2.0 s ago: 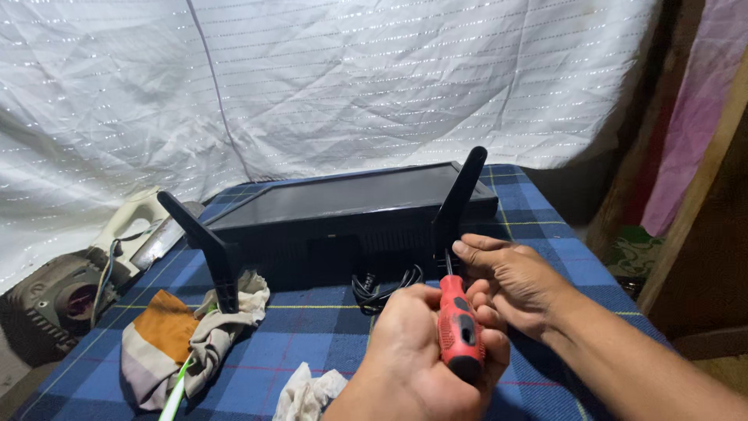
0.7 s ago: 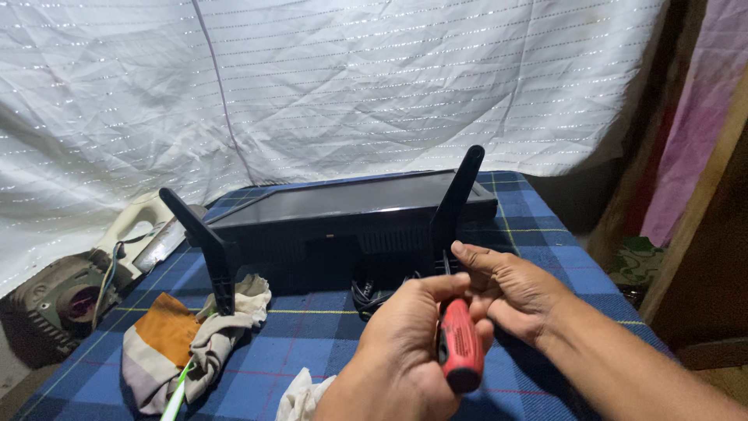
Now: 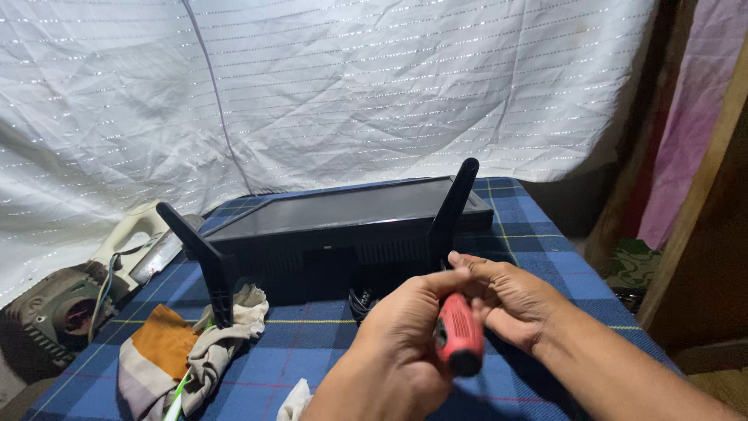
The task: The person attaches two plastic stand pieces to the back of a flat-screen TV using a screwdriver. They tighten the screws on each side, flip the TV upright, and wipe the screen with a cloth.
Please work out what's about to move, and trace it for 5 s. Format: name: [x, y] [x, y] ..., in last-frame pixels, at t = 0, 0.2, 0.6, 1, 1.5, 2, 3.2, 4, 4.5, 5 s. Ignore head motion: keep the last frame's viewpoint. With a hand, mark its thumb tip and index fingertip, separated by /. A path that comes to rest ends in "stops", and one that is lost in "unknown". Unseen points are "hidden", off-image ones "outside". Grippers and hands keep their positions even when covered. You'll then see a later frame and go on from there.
black flat-screen TV: [342, 235] [342, 235] [342, 235] [342, 235] [342, 235] [342, 235] [342, 235] [339, 248] [353, 245] [354, 208]
red-handled screwdriver: [457, 316] [447, 333] [463, 314] [444, 333] [439, 307] [436, 298] [356, 374] [329, 412] stops
left hand: [464, 265]/[469, 280] [453, 275]/[454, 299] [444, 276]/[468, 285] [454, 277]/[448, 298] [439, 253]/[449, 271] [436, 247]/[450, 269] [372, 368]/[360, 349] [256, 208]/[238, 188] [235, 233]/[239, 258] [236, 218]/[229, 233]
right hand: [459, 255]/[454, 262] [459, 253]/[454, 261] [457, 251]/[456, 265] [460, 256]/[458, 261] [459, 255]/[447, 262] [461, 256]/[451, 265] [491, 205]/[471, 239] [459, 225]/[464, 249] [464, 220]/[468, 252] [465, 201]/[467, 225]

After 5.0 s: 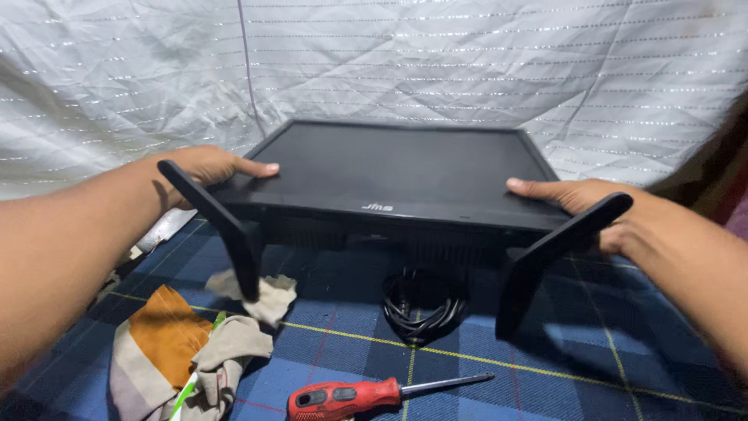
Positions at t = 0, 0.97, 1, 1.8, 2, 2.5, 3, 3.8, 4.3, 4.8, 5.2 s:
black flat-screen TV: [395, 178] [414, 64] [415, 66] [411, 68] [414, 66] [417, 77] [415, 67] stops
red-handled screwdriver: [380, 394] [380, 394] [380, 394] [380, 394] [380, 394] [380, 394] [380, 394] [380, 394] [365, 305] [405, 277] [420, 279]
gray-beige wiping cloth: [229, 359] [229, 359] [229, 359] [229, 359] [229, 359] [229, 359] [229, 359] [229, 359] [225, 266] [235, 252] [274, 102]
left hand: [274, 172]/[264, 186] [296, 133]/[287, 111] [295, 135]/[285, 112] [296, 151]/[268, 123] [295, 153]/[274, 118] [300, 173]/[275, 158] [341, 261]/[311, 240] [317, 264]/[297, 232] [290, 279]/[273, 242] [269, 259]/[266, 250] [303, 151]/[278, 132]
right hand: [511, 185]/[507, 211] [532, 114]/[542, 88] [531, 117]/[542, 91] [540, 144]/[577, 147] [532, 147]/[548, 138] [530, 151]/[550, 152] [500, 202]/[543, 221] [413, 276]/[440, 251] [383, 322]/[384, 297] [410, 287]/[420, 266] [501, 139]/[582, 129]

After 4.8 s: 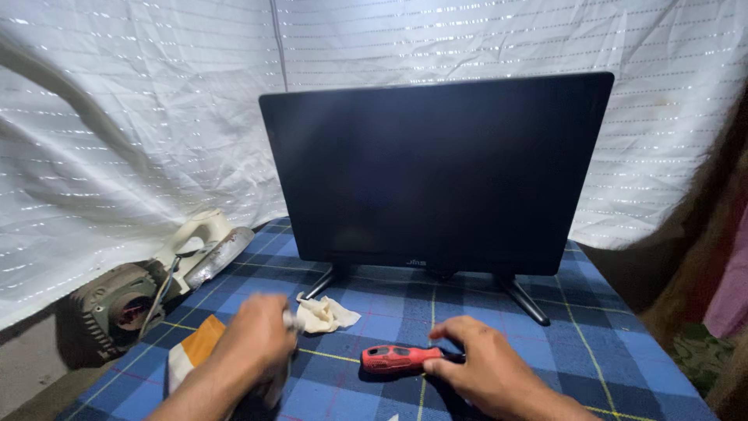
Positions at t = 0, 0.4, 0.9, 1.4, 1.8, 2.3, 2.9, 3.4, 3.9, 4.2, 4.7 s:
gray-beige wiping cloth: [284, 333] [341, 239] [376, 113] [427, 75] [296, 81] [470, 72] [297, 79] [478, 72] [506, 102] [521, 154] [543, 153]
left hand: [288, 327]/[285, 318] [328, 228]/[308, 211] [371, 109]/[369, 101] [399, 110]/[424, 65] [296, 104]/[285, 71] [444, 102]/[460, 64] [298, 101]/[296, 79] [468, 73]/[454, 24] [492, 103]/[484, 75] [458, 121]/[465, 93] [425, 167]/[426, 149]
right hand: [424, 362]/[434, 340] [506, 222]/[579, 214] [511, 128]/[583, 68] [524, 106]/[581, 62] [527, 111]/[577, 65] [519, 115]/[567, 72] [527, 107]/[577, 62] [477, 120]/[523, 39] [535, 118]/[514, 95] [549, 169]/[535, 146] [555, 176]/[558, 146]

